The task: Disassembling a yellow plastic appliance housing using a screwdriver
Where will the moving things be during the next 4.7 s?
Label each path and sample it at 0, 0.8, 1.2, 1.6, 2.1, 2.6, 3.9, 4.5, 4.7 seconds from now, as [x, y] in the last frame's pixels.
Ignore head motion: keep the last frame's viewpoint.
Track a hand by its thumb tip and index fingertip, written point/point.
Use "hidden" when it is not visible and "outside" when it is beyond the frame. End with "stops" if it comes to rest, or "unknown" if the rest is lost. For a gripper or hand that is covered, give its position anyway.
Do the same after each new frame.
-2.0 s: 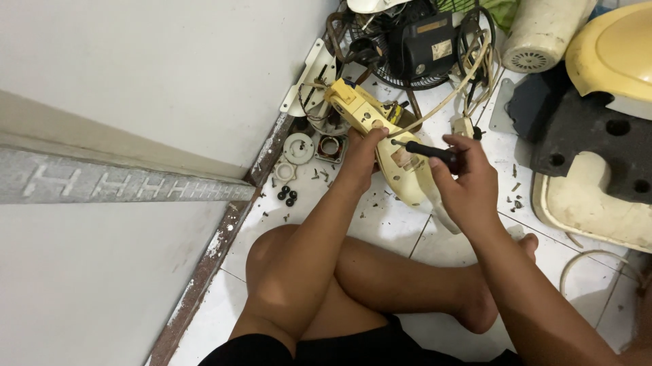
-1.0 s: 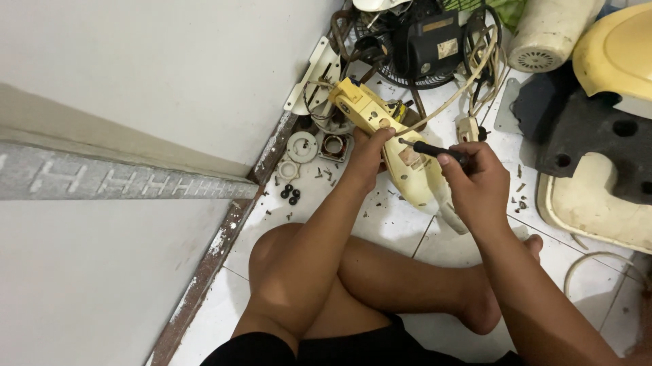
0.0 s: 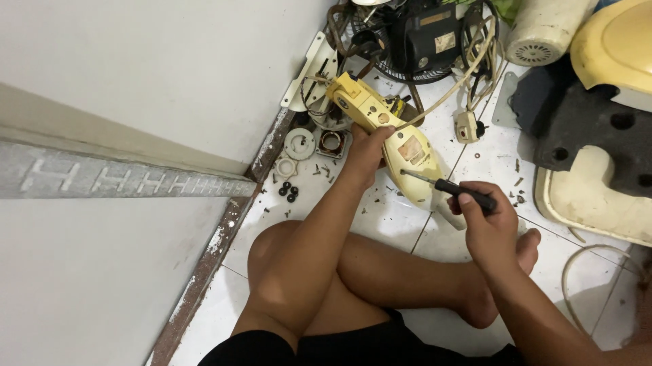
black-handled screwdriver: [448, 187] [440, 187] [436, 184] [435, 184] [434, 183] [436, 182] [431, 181] [433, 176] [434, 177]
left hand: [393, 125]/[370, 120] [394, 126]/[368, 121] [389, 124]/[365, 119] [390, 125]/[365, 119] [390, 124]/[366, 118] [396, 123]/[366, 116] [411, 143]/[366, 116] stops
right hand: [463, 194]/[463, 184] [447, 191]/[451, 182] [442, 190]/[445, 177] [440, 188]/[448, 189] [441, 185]/[448, 191] [440, 185]/[449, 185] [443, 197]/[442, 181] [443, 186]/[450, 171] [440, 183]/[452, 167]

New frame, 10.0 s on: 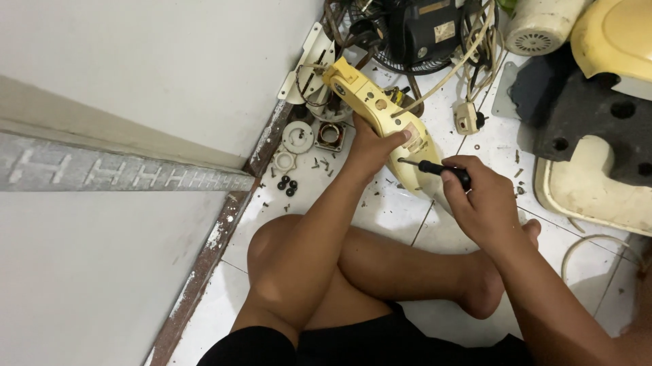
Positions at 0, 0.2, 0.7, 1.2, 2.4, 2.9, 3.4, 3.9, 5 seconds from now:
right hand: [448, 173]/[447, 161] [450, 172]/[452, 156] [445, 176]/[454, 160] [448, 168]/[465, 154] [457, 167]/[460, 151] [450, 173]/[458, 153] [448, 178]/[460, 152] [447, 172]/[458, 158] [443, 175]/[462, 165]

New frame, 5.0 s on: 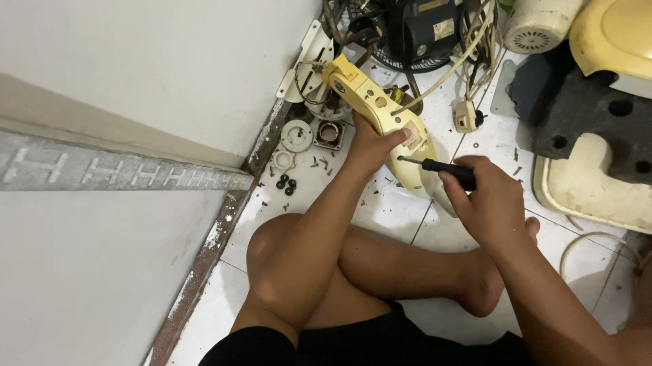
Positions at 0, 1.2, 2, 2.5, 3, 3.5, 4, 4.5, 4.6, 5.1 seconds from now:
left hand: [411, 130]/[366, 104] [410, 130]/[367, 104] [412, 130]/[367, 104] [411, 129]/[366, 104] [411, 129]/[370, 104] [411, 130]/[367, 104] [413, 134]/[365, 103] [415, 149]/[355, 107] stops

